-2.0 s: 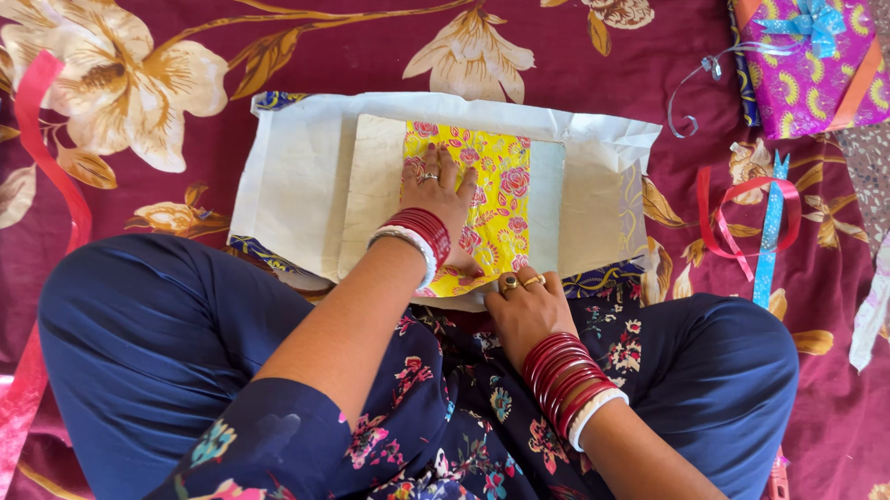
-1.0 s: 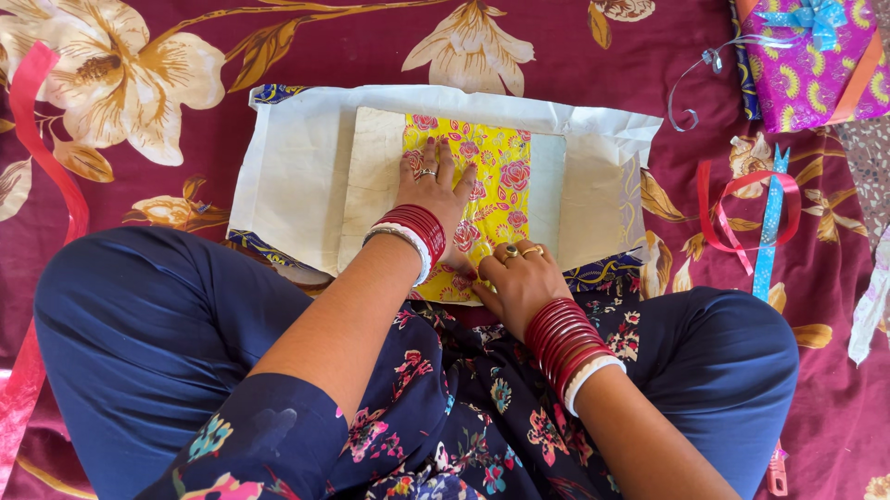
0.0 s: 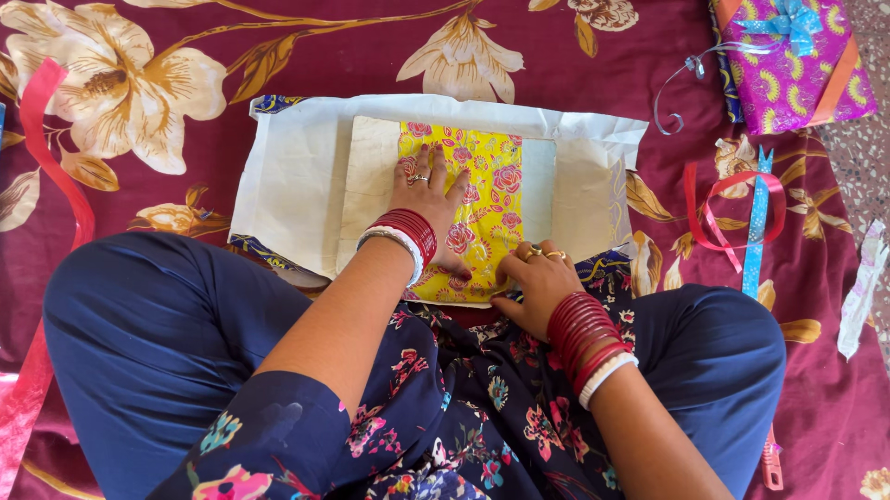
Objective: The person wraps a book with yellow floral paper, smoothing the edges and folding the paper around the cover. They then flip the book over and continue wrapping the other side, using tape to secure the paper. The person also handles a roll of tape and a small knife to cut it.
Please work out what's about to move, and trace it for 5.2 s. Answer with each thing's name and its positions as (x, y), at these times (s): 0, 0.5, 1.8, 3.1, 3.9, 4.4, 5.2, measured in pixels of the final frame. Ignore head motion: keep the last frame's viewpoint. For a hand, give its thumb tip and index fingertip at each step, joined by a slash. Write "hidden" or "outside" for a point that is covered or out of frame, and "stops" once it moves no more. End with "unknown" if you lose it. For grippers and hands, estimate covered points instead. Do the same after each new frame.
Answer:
yellow floral paper: (467, 208) (469, 208) (464, 194) (457, 193) (459, 193) (452, 193) (455, 181)
blue patterned wrapping sheet with white back: (438, 197) (438, 197) (438, 197) (438, 197) (438, 197) (435, 193) (441, 170)
left hand: (461, 279)/(463, 169) (464, 278)/(466, 165) (438, 279)/(459, 250) (451, 267)/(478, 264) (451, 266)/(480, 261) (446, 267)/(476, 260) (447, 251)/(473, 236)
right hand: (497, 303)/(504, 279) (516, 273)/(533, 276) (499, 285)/(504, 278) (523, 272)/(522, 262) (517, 303)/(502, 282) (528, 294)/(534, 270) (565, 268)/(554, 264)

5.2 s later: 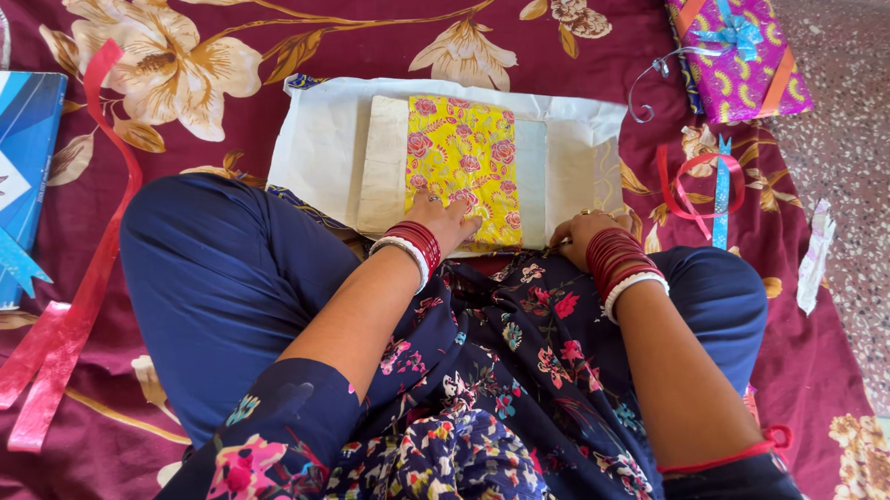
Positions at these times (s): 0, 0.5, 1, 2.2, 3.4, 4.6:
left hand: (456, 231)/(478, 220) (453, 232)/(475, 219) (459, 233)/(475, 223) (431, 241)/(429, 240) (426, 241)/(428, 237) (435, 237)/(437, 234)
right hand: (560, 248)/(550, 247) (567, 246)/(561, 247) (485, 251)/(499, 236) (514, 255)/(517, 250) (516, 247)/(519, 246) (515, 246)/(519, 244)

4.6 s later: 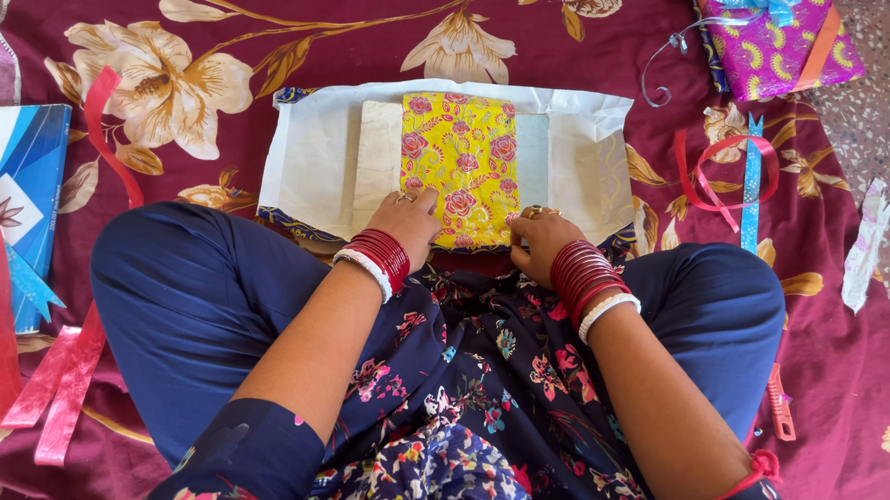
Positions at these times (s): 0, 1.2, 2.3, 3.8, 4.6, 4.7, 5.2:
Financial Accounting textbook: (451, 175) (451, 177) (454, 171) (454, 146) (498, 134) (486, 151) (451, 194)
yellow floral paper: (459, 171) (461, 172) (449, 169) (461, 154) (629, 106) (599, 116) (523, 163)
left hand: (428, 241)/(431, 237) (434, 240)/(423, 195) (383, 172)/(376, 190) (361, 132)/(389, 148) (346, 113)/(405, 129) (370, 122)/(407, 128) (370, 163)/(381, 172)
right hand: (514, 247)/(520, 245) (521, 222)/(537, 206) (474, 255)/(485, 209) (521, 207)/(502, 181) (578, 177)/(584, 142) (560, 175)/(558, 154) (523, 198)/(516, 199)

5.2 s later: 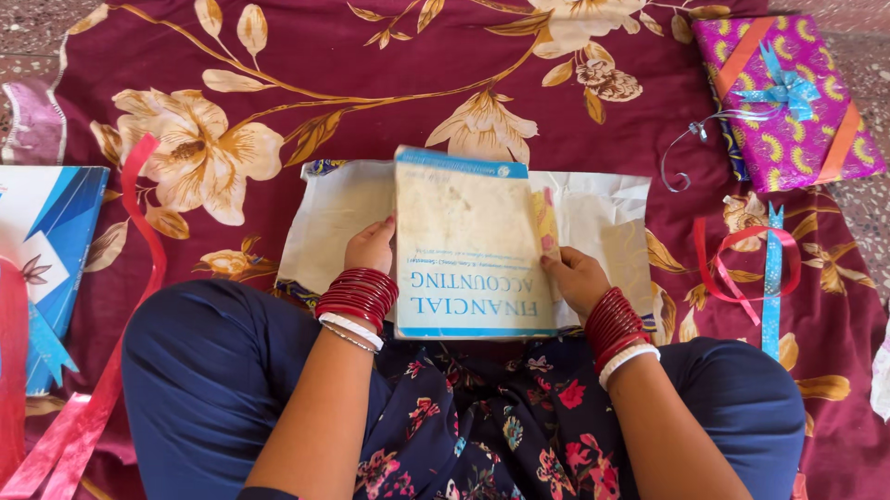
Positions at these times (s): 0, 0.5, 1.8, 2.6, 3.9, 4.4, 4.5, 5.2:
left hand: (391, 217)/(402, 224) (383, 238)/(379, 246) (389, 238)/(378, 242) (390, 234)/(382, 244) (388, 231)/(381, 242) (386, 230)/(378, 240) (385, 232)/(378, 241) (398, 260)/(381, 256)
right hand: (544, 257)/(536, 257) (531, 261)/(547, 242) (519, 288)/(542, 271) (516, 282)/(538, 273) (532, 273)/(546, 271) (540, 272)/(553, 267) (553, 267)/(566, 260) (546, 278)/(563, 265)

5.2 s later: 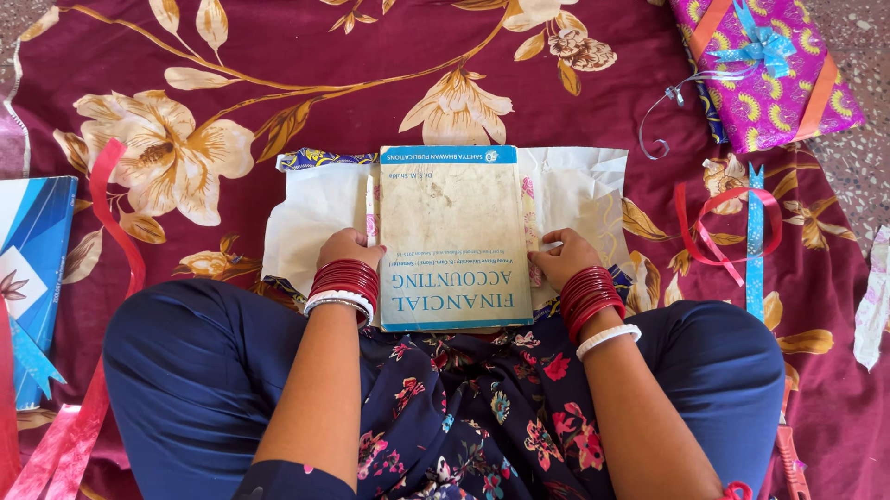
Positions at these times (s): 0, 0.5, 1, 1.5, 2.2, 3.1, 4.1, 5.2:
Financial Accounting textbook: (455, 239) (455, 239) (455, 239) (455, 239) (455, 239) (455, 239) (455, 239) (434, 172)
yellow floral paper: (530, 211) (525, 207) (519, 206) (517, 203) (511, 204) (508, 230) (517, 224) (518, 171)
blue patterned wrapping sheet with white back: (448, 236) (448, 236) (448, 236) (448, 236) (448, 236) (448, 236) (442, 215) (432, 167)
left hand: (381, 250)/(365, 246) (381, 249)/(370, 249) (400, 251)/(393, 254) (400, 250)/(394, 251) (514, 248)/(534, 224) (501, 238)/(504, 203) (505, 233)/(503, 200) (283, 113)/(269, 109)
right hand: (531, 256)/(548, 242) (533, 253)/(538, 245) (524, 251)/(526, 239) (524, 253)/(519, 233) (518, 262)/(520, 255) (531, 250)/(540, 227) (619, 223)/(639, 205) (616, 139)/(626, 140)

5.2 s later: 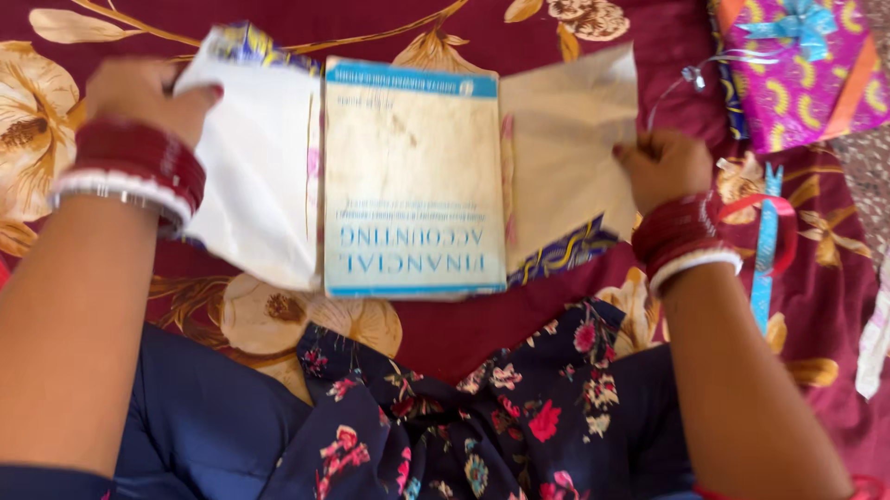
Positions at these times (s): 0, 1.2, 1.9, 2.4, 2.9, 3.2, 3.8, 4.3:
Financial Accounting textbook: (413, 181) (412, 95) stops
yellow floral paper: (509, 181) (507, 85) stops
blue patterned wrapping sheet with white back: (410, 174) (402, 96) stops
small red-handled knife: (777, 487) (777, 487) (765, 385) (759, 401) (855, 479) outside (457, 383) (469, 344)
small roll of tape: hidden hidden (782, 402) (759, 382) (856, 363) outside (450, 293) (431, 275)
left hand: (217, 93)/(200, 85) (507, 324)/(500, 255) (653, 351)/(664, 306) (561, 348)/(558, 311) (508, 362)/(496, 332) (523, 368)/(497, 302) (449, 290)/(458, 280) (434, 275)/(441, 261)
right hand: (620, 151)/(630, 153) (613, 303)/(665, 250) (764, 395)/(794, 389) (738, 399)/(762, 389) outside outside (483, 313)/(469, 303) (528, 264)/(528, 240)

